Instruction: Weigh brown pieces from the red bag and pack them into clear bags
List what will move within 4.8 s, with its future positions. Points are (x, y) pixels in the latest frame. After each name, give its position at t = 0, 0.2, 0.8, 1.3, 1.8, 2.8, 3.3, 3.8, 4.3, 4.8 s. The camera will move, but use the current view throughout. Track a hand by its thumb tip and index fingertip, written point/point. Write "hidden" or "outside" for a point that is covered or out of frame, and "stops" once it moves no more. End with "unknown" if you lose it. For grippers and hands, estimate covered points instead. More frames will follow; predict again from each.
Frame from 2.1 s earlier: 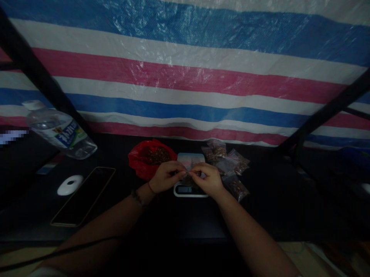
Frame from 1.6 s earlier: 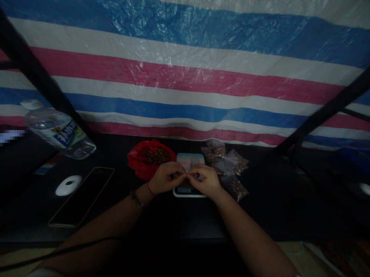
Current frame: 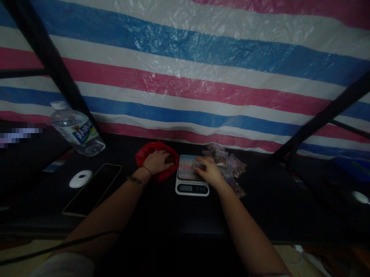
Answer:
handful of brown pieces: hidden hidden hidden hidden hidden (166, 157) (164, 161) (168, 155) (166, 153) (189, 154)
left hand: (174, 164)/(171, 156) (172, 161)/(172, 159) (169, 163)/(168, 160) (165, 165)/(161, 164) (164, 162)/(163, 162) (158, 160)/(158, 161) (160, 164)/(159, 166) (163, 153)/(168, 150) (153, 155)/(158, 154) (163, 162)/(161, 159)
right hand: (196, 168)/(194, 159) (196, 168)/(195, 160) (176, 163)/(174, 159) (173, 159)/(170, 159) (167, 163)/(165, 161) (168, 161)/(163, 157) (165, 167)/(164, 166) (165, 162)/(162, 155) (166, 159)/(167, 152) (186, 158)/(188, 152)

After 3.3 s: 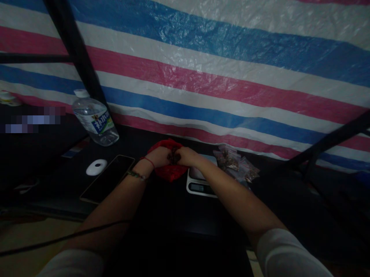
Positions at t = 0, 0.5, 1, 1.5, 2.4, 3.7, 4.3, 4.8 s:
handful of brown pieces: (176, 157) (180, 151) (179, 150) (202, 153) (211, 161) stops
left hand: (172, 160)/(171, 162) (177, 149)/(181, 147) (166, 150)/(170, 150) (174, 158)/(172, 155) unknown
right hand: (176, 163)/(175, 162) (177, 158)/(175, 151) (178, 156)/(179, 148) (199, 157)/(201, 150) (207, 165)/(209, 157) (205, 166)/(206, 159) stops

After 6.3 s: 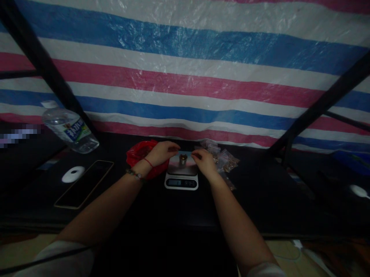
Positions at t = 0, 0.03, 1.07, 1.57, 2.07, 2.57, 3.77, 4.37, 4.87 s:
left hand: (178, 153)/(180, 150) (179, 153)/(181, 151) (156, 150)/(159, 151) unknown

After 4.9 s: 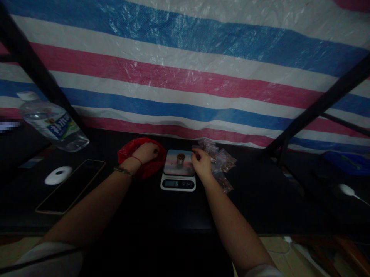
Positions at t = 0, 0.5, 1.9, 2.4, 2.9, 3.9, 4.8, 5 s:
left hand: (157, 154)/(159, 154) (162, 150)/(165, 149) (155, 148)/(155, 147) (153, 149)/(153, 149) (153, 149)/(154, 148) (173, 157)/(177, 155) (173, 165)/(177, 162) (173, 165)/(177, 162)
right hand: (193, 154)/(191, 150) (184, 159)/(187, 146) (184, 159)/(193, 142) (185, 159)/(192, 142) stops

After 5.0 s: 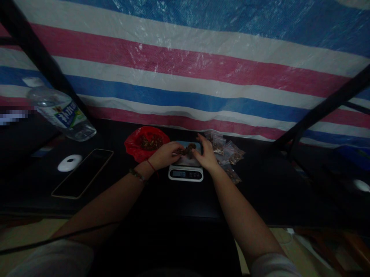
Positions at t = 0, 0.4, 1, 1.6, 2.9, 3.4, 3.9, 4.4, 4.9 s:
clear zip bag: hidden hidden (230, 149) (236, 133) (182, 153) (182, 153) (182, 149) (183, 148) (177, 160)
left hand: (180, 155)/(184, 152) (157, 137)/(161, 135) (157, 139)/(163, 137) (165, 138)/(170, 136) (177, 150)/(183, 138) (177, 151)/(184, 143) (173, 142)/(174, 133) (171, 141)/(171, 132) (182, 172)/(188, 152)
right hand: (193, 149)/(198, 134) (203, 143)/(204, 133) (228, 152)/(232, 150) (246, 134)/(246, 133) (186, 155)/(182, 152) (187, 157)/(183, 155) (191, 152)/(188, 151) (188, 154)/(188, 146) (180, 163)/(178, 158)

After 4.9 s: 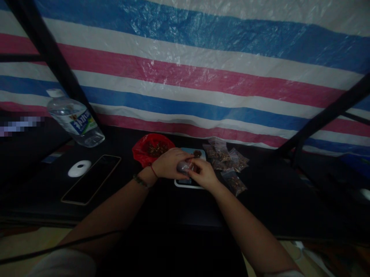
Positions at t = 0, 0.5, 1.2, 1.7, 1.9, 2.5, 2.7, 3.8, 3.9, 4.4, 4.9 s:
clear zip bag: (184, 166) (181, 156) (181, 156) (184, 157) (184, 157) (184, 156) (184, 156) (181, 155) (181, 155) (183, 155) (186, 155)
left hand: (189, 178)/(195, 159) (187, 164)/(185, 149) (188, 166)/(186, 150) (192, 167)/(189, 151) (192, 166)/(189, 152) (191, 163)/(188, 151) (189, 162)/(187, 149) (182, 158)/(186, 152) (182, 157)/(185, 151) (186, 160)/(186, 155) (188, 161)/(188, 156)
right hand: (187, 170)/(185, 165) (218, 141)/(213, 138) (196, 160)/(196, 152) (194, 161)/(193, 152) (193, 161)/(192, 150) (193, 159)/(195, 145) (194, 160)/(195, 144) (199, 160)/(194, 153) (200, 159)/(194, 151) (200, 154)/(194, 148) (198, 158)/(191, 152)

